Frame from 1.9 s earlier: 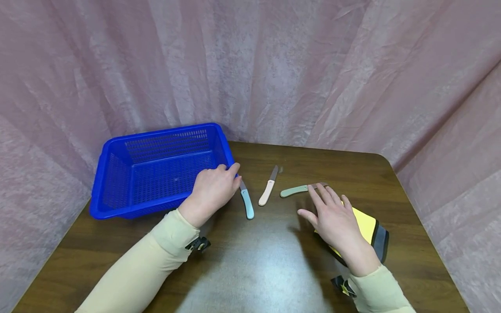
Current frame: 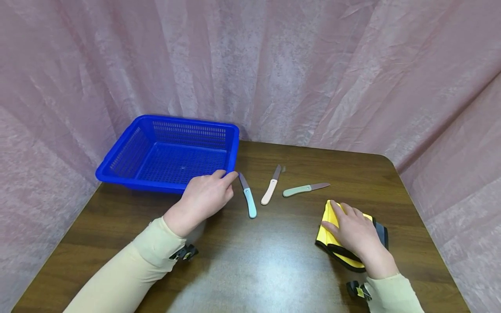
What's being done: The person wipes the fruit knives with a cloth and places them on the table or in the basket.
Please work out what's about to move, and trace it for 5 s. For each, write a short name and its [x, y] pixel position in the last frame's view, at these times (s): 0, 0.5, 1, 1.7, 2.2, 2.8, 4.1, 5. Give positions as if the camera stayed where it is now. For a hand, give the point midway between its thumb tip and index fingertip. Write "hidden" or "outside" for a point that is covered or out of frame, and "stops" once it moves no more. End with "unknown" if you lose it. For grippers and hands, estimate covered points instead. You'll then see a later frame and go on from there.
left hand: [231, 179] [230, 179] [237, 181] [250, 182] [263, 196] [264, 200] [251, 206] [241, 197]
right hand: [324, 211] [323, 212] [330, 212] [332, 220] [331, 223] [335, 221] [327, 209] [322, 210]

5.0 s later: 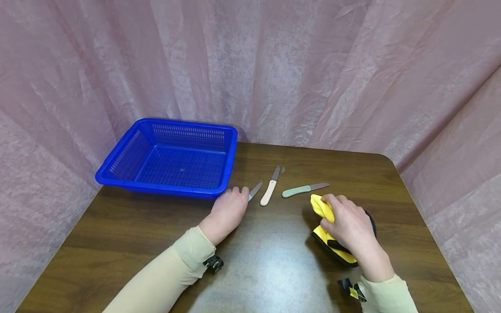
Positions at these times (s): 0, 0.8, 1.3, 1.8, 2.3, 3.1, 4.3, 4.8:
fruit knife with light blue handle: [248, 198] [251, 192] [250, 186] [245, 180] [245, 178] stops
yellow and gray cloth: [342, 230] [334, 227] [325, 216] [316, 208] [305, 203] [292, 197] [292, 200] [297, 198]
left hand: [240, 198] [244, 198] [244, 193] [239, 184] stops
right hand: [321, 210] [315, 205] [308, 196] [300, 188] [287, 184] [270, 180] [268, 182] [274, 181]

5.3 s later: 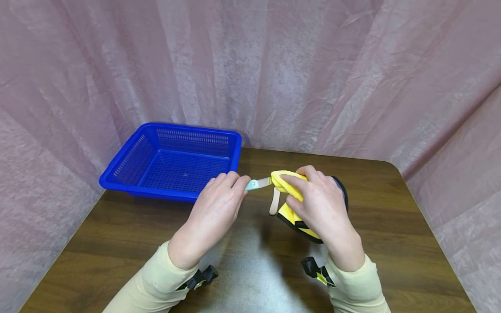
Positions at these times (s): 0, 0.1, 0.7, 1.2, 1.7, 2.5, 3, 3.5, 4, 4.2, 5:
yellow and gray cloth: [308, 204] [310, 204] [315, 204] [319, 203] [315, 201] [293, 201] [291, 204] [292, 203] [294, 203] [296, 202] [308, 200]
right hand: [286, 186] [287, 185] [292, 183] [297, 181] [292, 182] [270, 184] [268, 186] [269, 186] [271, 185] [272, 184] [285, 180]

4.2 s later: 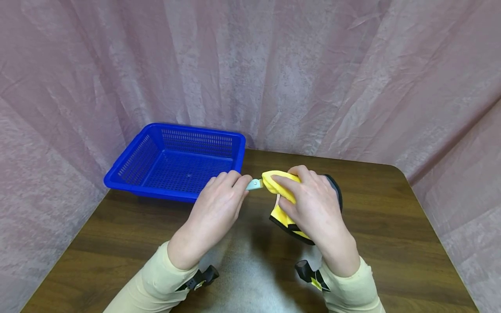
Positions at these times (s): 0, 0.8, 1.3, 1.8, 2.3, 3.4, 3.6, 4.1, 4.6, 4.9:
yellow and gray cloth: [301, 205] [312, 203] [317, 203] [321, 202] [321, 202] [319, 202] [318, 201] [317, 202] [310, 204] [301, 207]
right hand: [276, 186] [289, 182] [294, 181] [299, 180] [298, 180] [296, 180] [296, 181] [295, 181] [284, 183] [276, 186]

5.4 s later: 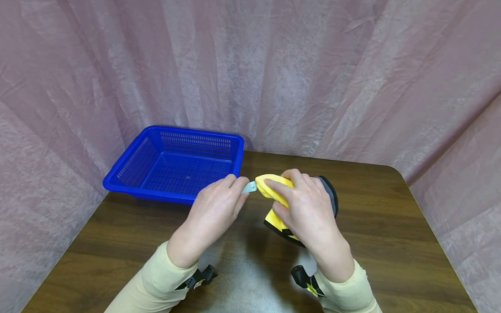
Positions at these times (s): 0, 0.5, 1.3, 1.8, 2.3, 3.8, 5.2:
yellow and gray cloth: [294, 208] [295, 209] [297, 208] [300, 207] [303, 207] [315, 204] [301, 206]
right hand: [270, 191] [269, 192] [273, 189] [275, 188] [279, 187] [291, 184] [275, 188]

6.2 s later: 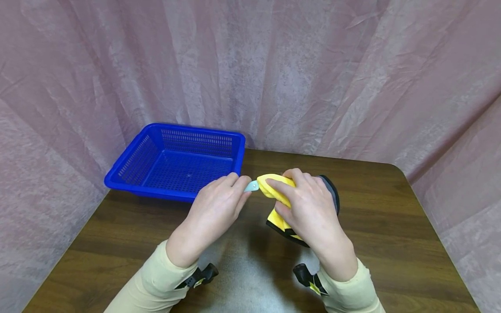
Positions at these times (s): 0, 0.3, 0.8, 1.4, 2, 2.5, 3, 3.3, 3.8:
fruit knife with light blue handle: [253, 186] [253, 185] [252, 184] [251, 183] [249, 182] [248, 181] [248, 180] stops
yellow and gray cloth: [297, 208] [298, 207] [301, 206] [306, 205] [309, 204] [312, 203] [315, 203] stops
left hand: [247, 188] [247, 188] [246, 187] [244, 186] [244, 185] [243, 183] [242, 182] stops
right hand: [272, 190] [273, 189] [276, 187] [281, 184] [285, 184] [288, 183] [291, 182] stops

